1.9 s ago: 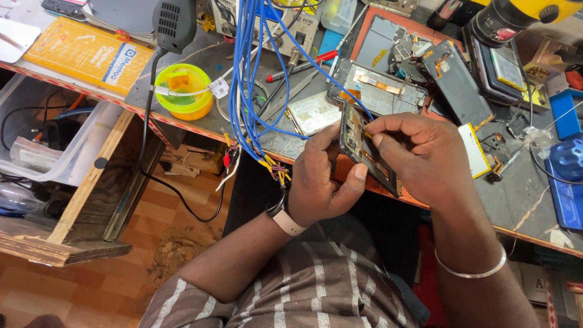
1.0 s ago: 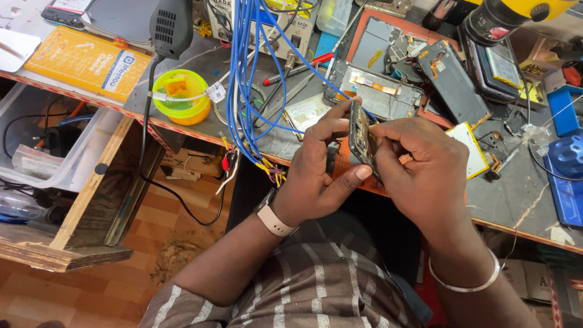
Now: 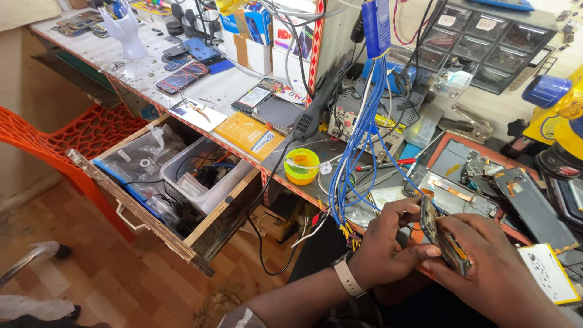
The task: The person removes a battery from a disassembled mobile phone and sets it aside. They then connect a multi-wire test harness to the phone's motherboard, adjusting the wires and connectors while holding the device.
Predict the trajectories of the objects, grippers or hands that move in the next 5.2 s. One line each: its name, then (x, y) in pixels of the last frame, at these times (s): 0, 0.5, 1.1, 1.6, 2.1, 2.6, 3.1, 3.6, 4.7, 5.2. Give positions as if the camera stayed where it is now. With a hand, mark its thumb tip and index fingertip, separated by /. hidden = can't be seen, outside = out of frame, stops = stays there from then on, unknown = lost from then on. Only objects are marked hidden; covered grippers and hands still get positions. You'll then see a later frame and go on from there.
opened phone chassis with motherboard and orange flex cables: (441, 237) (438, 222) (432, 253) (430, 255) (425, 237) (426, 245) (423, 246) (424, 254) (433, 254) (432, 252)
left hand: (436, 255)/(413, 212) (439, 257)/(416, 198) (412, 250)/(426, 234) (410, 253)/(422, 241) (412, 246)/(412, 233) (397, 254)/(411, 243) (410, 260)/(403, 249) (402, 262)/(407, 237) (392, 287)/(393, 255) (389, 284)/(389, 253)
right hand: (433, 268)/(445, 220) (435, 242)/(448, 212) (435, 260)/(434, 244) (438, 260)/(432, 246) (440, 241)/(457, 230) (431, 261)/(435, 245) (425, 259)/(436, 242) (423, 271)/(439, 254) (456, 306)/(481, 273) (476, 319)/(511, 292)

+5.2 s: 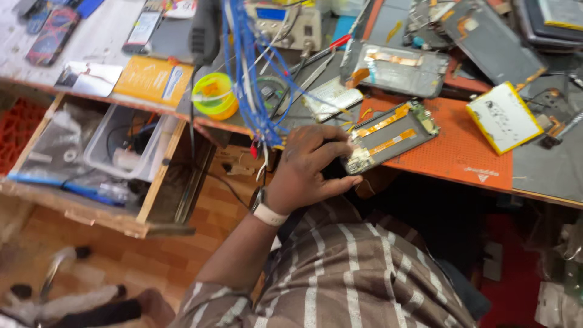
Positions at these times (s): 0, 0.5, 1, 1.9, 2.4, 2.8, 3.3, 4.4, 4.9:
opened phone chassis with motherboard and orange flex cables: (390, 137) (390, 136) (386, 136) (374, 132) (388, 127) (391, 132) (377, 128) (393, 125) (390, 125)
left hand: (355, 182)/(346, 154) (355, 181)/(346, 151) (355, 183)/(345, 151) (338, 165)/(336, 141) (337, 152)/(333, 121) (309, 145)/(310, 129) (333, 145)/(328, 135) (377, 136)/(367, 143) (377, 129)/(370, 126)
right hand: (434, 191)/(464, 153) (436, 192)/(466, 156) (442, 220)/(473, 191) (461, 255)/(502, 240) (441, 204)/(479, 193) (398, 143)/(422, 128) (373, 147)/(390, 127) (383, 139)/(388, 128) (383, 138)/(391, 132)

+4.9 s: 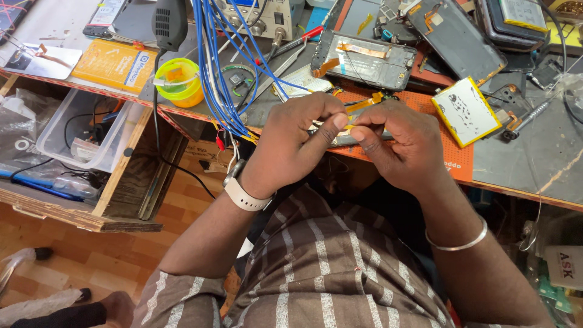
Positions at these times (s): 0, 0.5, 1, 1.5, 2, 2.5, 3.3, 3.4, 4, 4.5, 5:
blue multi-wire test harness with yellow connector ends: (219, 82) (219, 82) (223, 91) (228, 105) (237, 89) (242, 80) (240, 80) (241, 82) (243, 86) (245, 87) (245, 91)
left hand: (345, 119)/(339, 118) (347, 113)/(338, 113) (246, 152)/(252, 137) (252, 155)/(261, 148) (297, 150)/(299, 150) (304, 154)/(308, 136) (337, 164)/(325, 139) (336, 162)/(325, 139) (328, 160)/(321, 149) (327, 165)/(320, 157) (322, 173)/(326, 168)
right hand: (353, 131)/(361, 125) (352, 131)/(357, 122) (370, 115)/(378, 114) (353, 137)/(365, 129) (333, 168)/(340, 135) (338, 163)/(342, 146) (336, 163)/(336, 151) (339, 163)/(338, 148) (338, 168)/(340, 154) (343, 164)/(370, 137) (347, 163)/(361, 134)

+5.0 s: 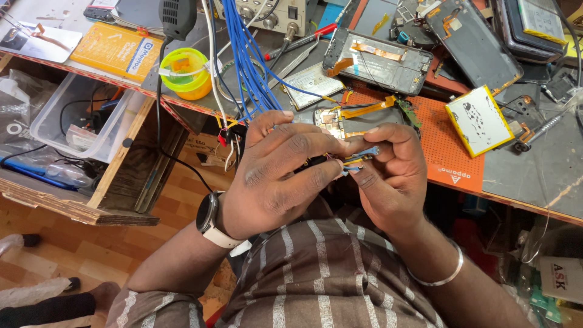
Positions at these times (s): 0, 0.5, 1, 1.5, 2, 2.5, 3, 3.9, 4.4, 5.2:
blue multi-wire test harness with yellow connector ends: (255, 87) (248, 73) (243, 76) (255, 72) (246, 75) (250, 76) (258, 64) (264, 62) stops
left hand: (331, 175)/(336, 172) (323, 151)/(321, 128) (322, 146)/(322, 133) (312, 140)/(316, 138) (312, 135)/(309, 132) (314, 135)/(310, 135) (304, 121)/(305, 135) (305, 117)/(311, 128) (306, 116)/(311, 128) (299, 110)/(310, 123)
right hand: (355, 166)/(371, 137) (360, 155)/(370, 122) (353, 161)/(371, 133) (354, 164)/(351, 136) (366, 162)/(355, 139) (351, 160)/(356, 140) (330, 148)/(343, 106) (323, 127)/(347, 113) (322, 125)/(347, 111) (321, 133)/(334, 108)

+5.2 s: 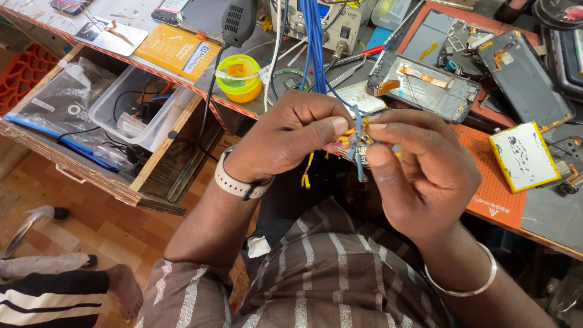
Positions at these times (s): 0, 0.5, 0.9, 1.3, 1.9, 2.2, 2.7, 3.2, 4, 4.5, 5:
blue multi-wire test harness with yellow connector ends: (319, 75) (324, 72) (336, 78) (331, 82) (321, 75) (299, 75) (295, 68) (288, 108) (288, 105) (293, 101) (275, 107)
left hand: (342, 124)/(350, 138) (332, 122)/(341, 135) (307, 131)/(331, 133) (316, 125)/(330, 137) (341, 120)/(350, 134) (346, 118)/(334, 137) (336, 95)/(339, 118) (267, 64)/(286, 77) (240, 69)/(256, 79) (259, 85)/(276, 97) (285, 148)/(270, 145)
right hand: (363, 149)/(380, 127) (337, 158)/(363, 125) (299, 176)/(316, 147) (316, 161)/(332, 139) (341, 150)/(372, 128) (375, 133)/(387, 124) (379, 150)/(390, 133) (308, 202)/(323, 164) (336, 205)/(328, 183) (368, 192)/(365, 173) (456, 146)/(471, 127)

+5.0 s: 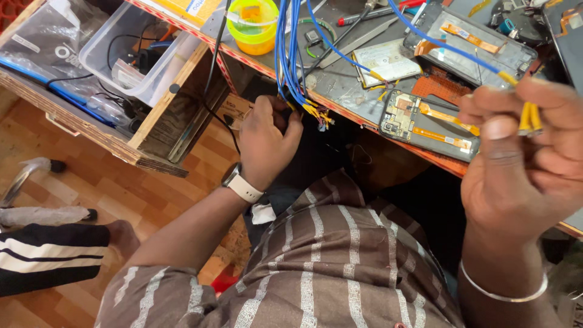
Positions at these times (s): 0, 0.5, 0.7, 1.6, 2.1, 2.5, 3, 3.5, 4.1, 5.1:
blue multi-wire test harness with yellow connector ends: (291, 64) (292, 72) (297, 70) (300, 75) (299, 72) (299, 70) (302, 64) (315, 63) (316, 71) (323, 81)
white lead with red and black alligator clips: (274, 112) (274, 112) (274, 112) (274, 112) (274, 112) (274, 112) (274, 112) (280, 99) (290, 157) (312, 173)
left hand: (296, 113)/(280, 109) (295, 128)/(293, 144) (328, 127)/(335, 151) (350, 118)/(346, 143) (357, 117)/(351, 142) (356, 112)/(349, 138) (330, 91)/(335, 135) (277, 106)/(264, 83) (299, 134)/(300, 139) (323, 153)/(321, 158)
right hand: (498, 123)/(520, 102) (420, 126)/(471, 79) (390, 152)/(433, 108) (359, 169)/(374, 148) (358, 154)/(372, 139) (367, 146)/(376, 137) (397, 134)/(402, 128) (460, 116)/(475, 111) (368, 144)/(389, 122) (333, 160)/(340, 157)

